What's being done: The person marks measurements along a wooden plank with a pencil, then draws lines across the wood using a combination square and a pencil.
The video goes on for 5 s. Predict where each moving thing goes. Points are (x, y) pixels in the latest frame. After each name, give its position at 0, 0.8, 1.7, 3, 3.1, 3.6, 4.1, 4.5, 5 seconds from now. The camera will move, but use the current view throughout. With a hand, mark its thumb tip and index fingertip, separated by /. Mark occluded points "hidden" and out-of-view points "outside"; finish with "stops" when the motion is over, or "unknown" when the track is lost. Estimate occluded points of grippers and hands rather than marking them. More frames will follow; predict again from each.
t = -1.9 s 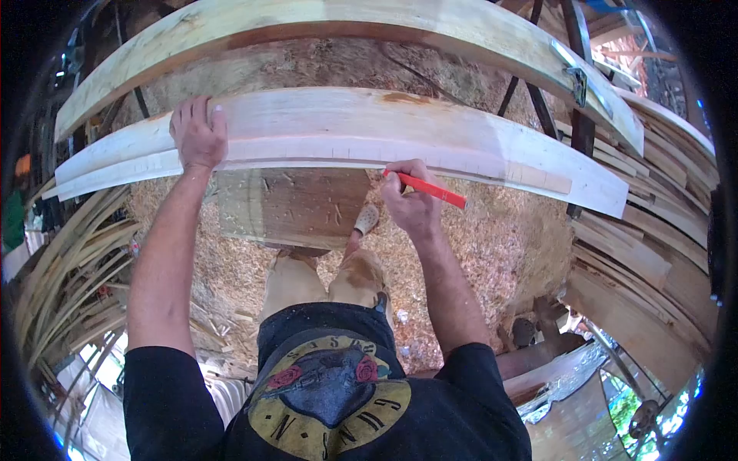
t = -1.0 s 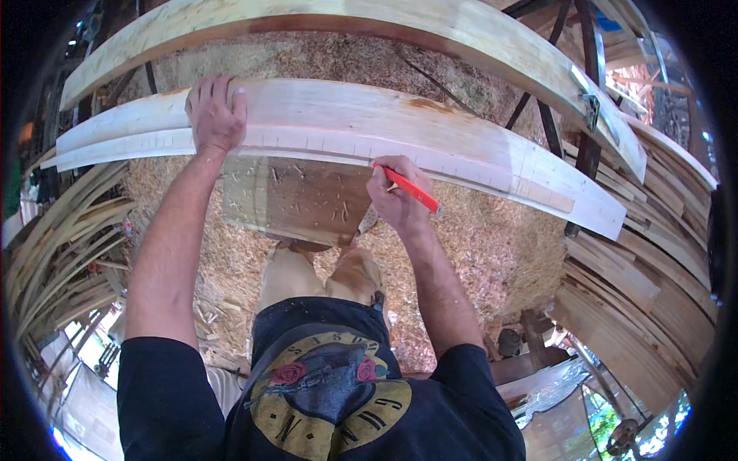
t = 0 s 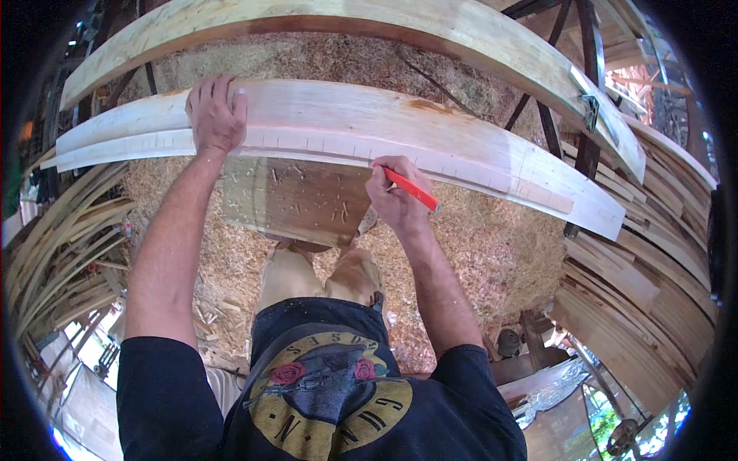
red carpenter pencil: (409, 188) (397, 185) (393, 184) (363, 180) (362, 179) (358, 179) (358, 179) (361, 176) (348, 179)
right hand: (378, 168)/(380, 166) (363, 165)/(364, 164) (361, 166)/(364, 166) (331, 162)/(332, 159) (330, 162)/(331, 158) (330, 162)/(332, 160) (330, 164)/(331, 161) (332, 162)/(333, 159) (316, 159)/(316, 156)

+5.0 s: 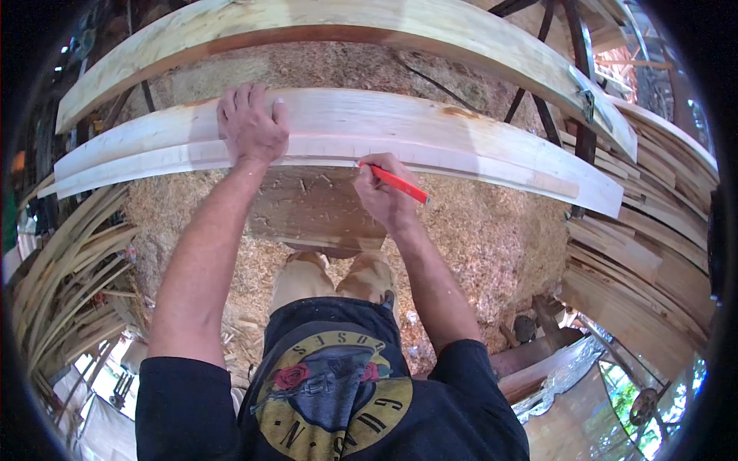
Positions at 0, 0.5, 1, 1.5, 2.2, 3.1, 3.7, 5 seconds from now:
red carpenter pencil: (397, 183) (393, 181) (392, 181) (391, 179) (367, 177) (363, 176) (363, 176) (346, 175)
right hand: (363, 166)/(364, 163) (361, 167)/(364, 166) (361, 166)/(364, 167) (362, 166)/(364, 166) (333, 163)/(335, 160) (331, 163)/(332, 161) (332, 162)/(333, 162) (316, 165)/(316, 162)

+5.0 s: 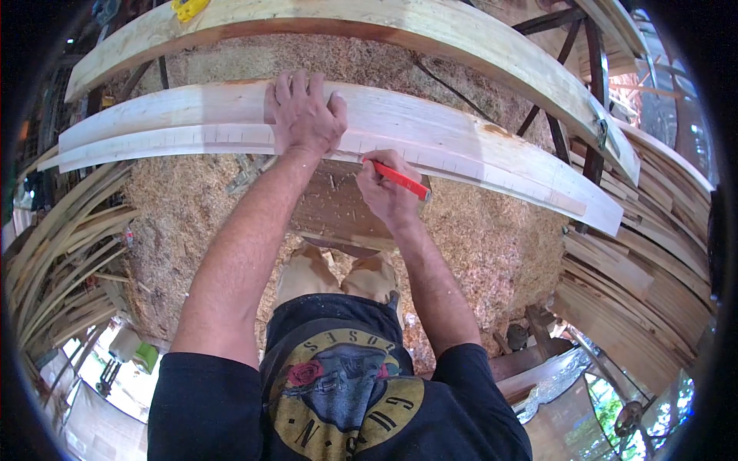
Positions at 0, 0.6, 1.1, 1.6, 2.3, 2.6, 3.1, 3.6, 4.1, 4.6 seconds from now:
red carpenter pencil: (397, 177) (396, 177) (438, 175) (410, 137) (456, 147) (386, 186) (370, 180) stops
left hand: (335, 97)/(318, 76) (335, 97)/(318, 74) (335, 96)/(316, 75) (336, 98)/(320, 77) (249, 94)/(238, 73) stops
right hand: (367, 163)/(368, 161) (367, 164)/(369, 161) (398, 155)/(397, 147) (413, 109)/(420, 96) (442, 112)/(444, 98) (351, 165)/(350, 159) (337, 160)/(341, 156) stops

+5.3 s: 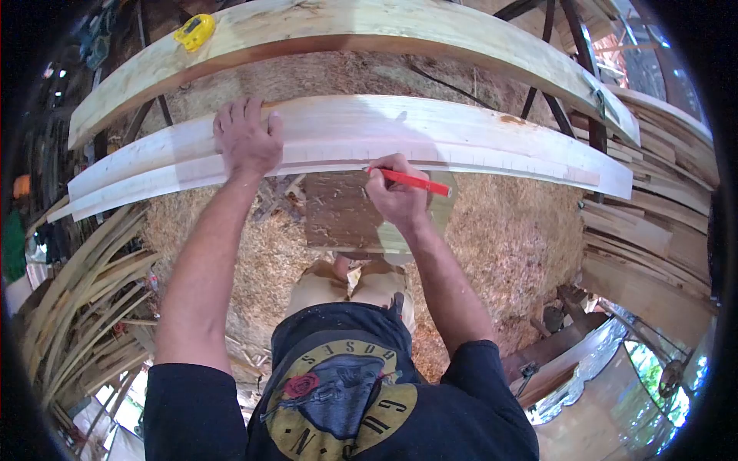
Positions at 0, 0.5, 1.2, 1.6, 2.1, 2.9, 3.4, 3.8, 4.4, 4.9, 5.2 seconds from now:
red carpenter pencil: (412, 181) (393, 182) (393, 181) (392, 182) (393, 179) (367, 181) (365, 182) (365, 180) (363, 181) (372, 177) (353, 181)
right hand: (373, 170)/(375, 169) (360, 167)/(364, 166) (359, 167)/(361, 164) (360, 166)/(362, 164) (360, 170)/(363, 167) (331, 168)/(332, 164) (331, 167)/(332, 166) (331, 169)/(333, 169) (330, 168)/(332, 168) (332, 173)/(334, 169) (317, 171)/(318, 167)

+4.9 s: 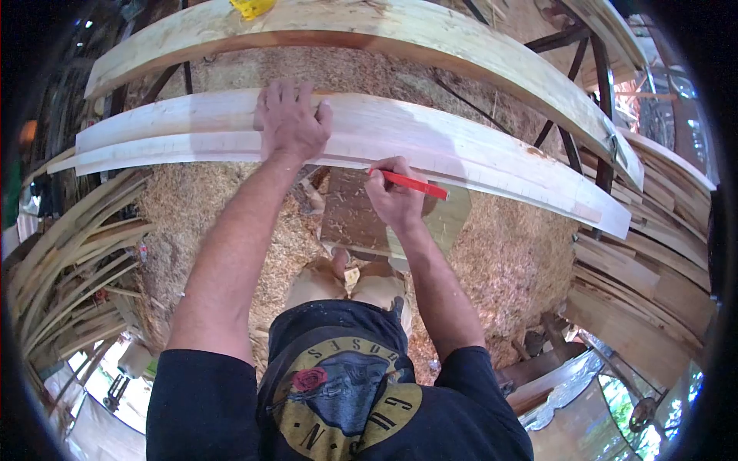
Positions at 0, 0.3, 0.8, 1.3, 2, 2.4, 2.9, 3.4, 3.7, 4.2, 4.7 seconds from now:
red carpenter pencil: (412, 183) (392, 184) (389, 184) (388, 182) (387, 180) (401, 177) (426, 134) (407, 131) (404, 130) (413, 131) (416, 132)
left hand: (323, 105)/(309, 85) (323, 105)/(309, 85) (324, 105)/(311, 85) (324, 105)/(311, 84) (324, 104)/(311, 83) (324, 104)/(310, 83) (324, 106)/(309, 86) (321, 102)/(309, 81) (320, 103)/(304, 84) (245, 101)/(236, 77) (216, 106)/(207, 84)
right hand: (373, 172)/(376, 168) (358, 167)/(360, 164) (357, 166)/(360, 163) (357, 165)/(359, 163) (356, 164)/(359, 165) (363, 171)/(364, 168) (425, 109)/(429, 93) (413, 114)/(417, 104) (412, 112)/(415, 105) (417, 108)/(419, 97) (417, 112)/(423, 99)

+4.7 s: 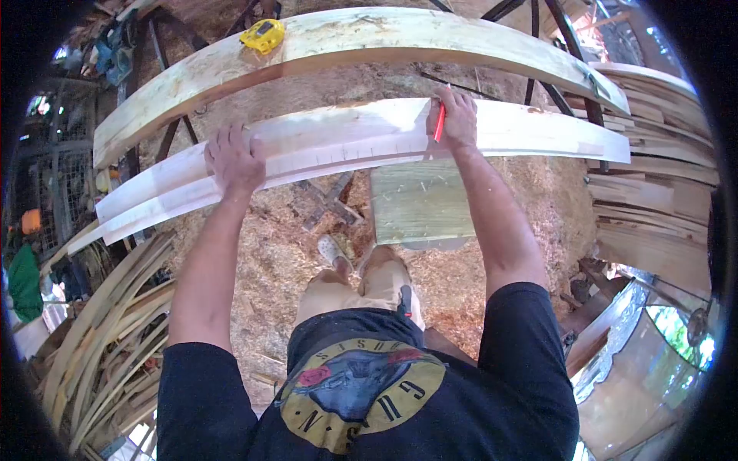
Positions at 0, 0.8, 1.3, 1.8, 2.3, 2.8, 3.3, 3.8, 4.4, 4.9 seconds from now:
red carpenter pencil: (439, 121) (511, 148) (422, 175) (415, 175) (411, 175) (409, 175) (410, 175) (422, 170) (400, 174) (398, 174)
right hand: (435, 104)/(436, 92) (496, 122)/(480, 110) (386, 162)/(386, 158) (381, 162)/(382, 158) (381, 163)/(384, 160) (381, 164)/(382, 160) (381, 164)/(383, 160) (384, 164)/(386, 161) (367, 165)/(368, 162) (366, 164)/(367, 162)

